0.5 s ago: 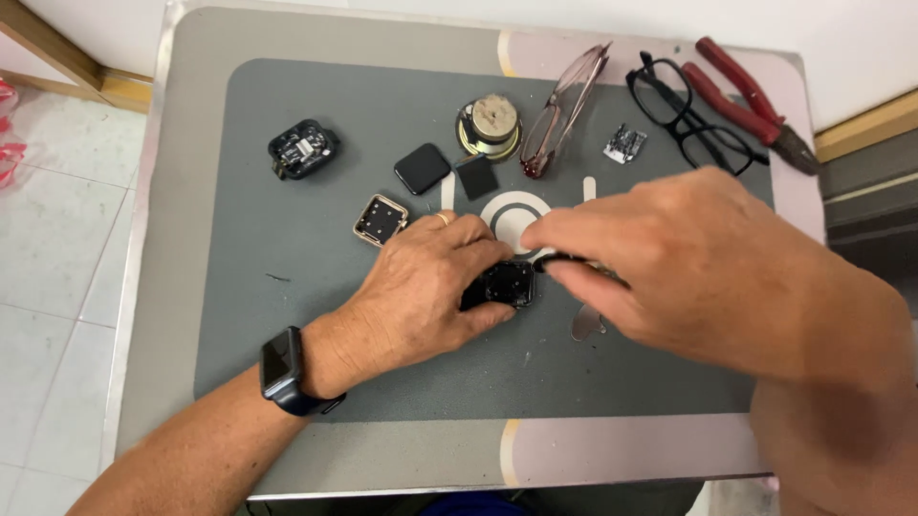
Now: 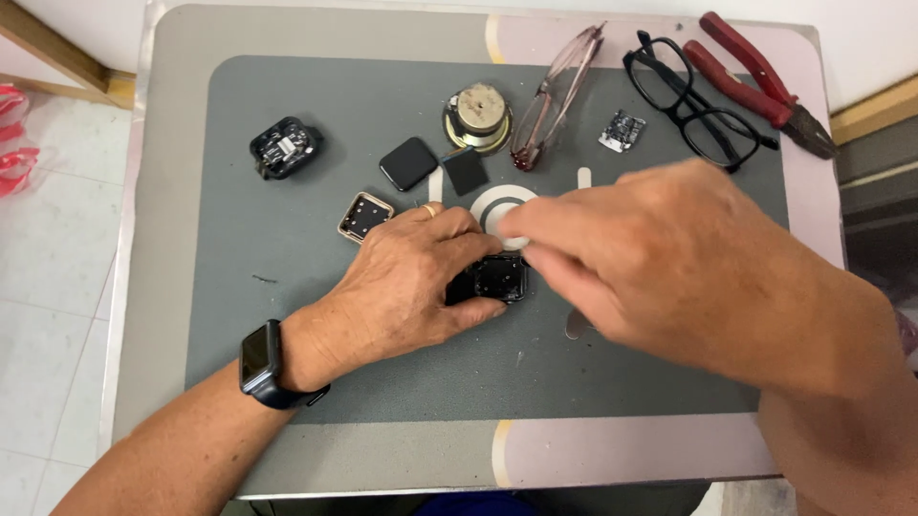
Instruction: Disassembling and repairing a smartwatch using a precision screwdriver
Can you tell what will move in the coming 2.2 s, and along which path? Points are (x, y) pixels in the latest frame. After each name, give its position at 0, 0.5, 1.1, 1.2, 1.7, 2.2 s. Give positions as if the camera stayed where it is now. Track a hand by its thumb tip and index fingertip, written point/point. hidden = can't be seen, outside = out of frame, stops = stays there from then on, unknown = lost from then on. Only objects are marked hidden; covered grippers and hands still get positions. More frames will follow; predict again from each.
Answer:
black precision screwdriver: (540, 261) (521, 264) (544, 266) (543, 267) (554, 250) (521, 265)
right hand: (537, 245)/(528, 241) (526, 257)/(540, 270) (544, 259)/(484, 232) (534, 268)/(511, 253) (537, 252)/(535, 245) (517, 282)/(471, 229)

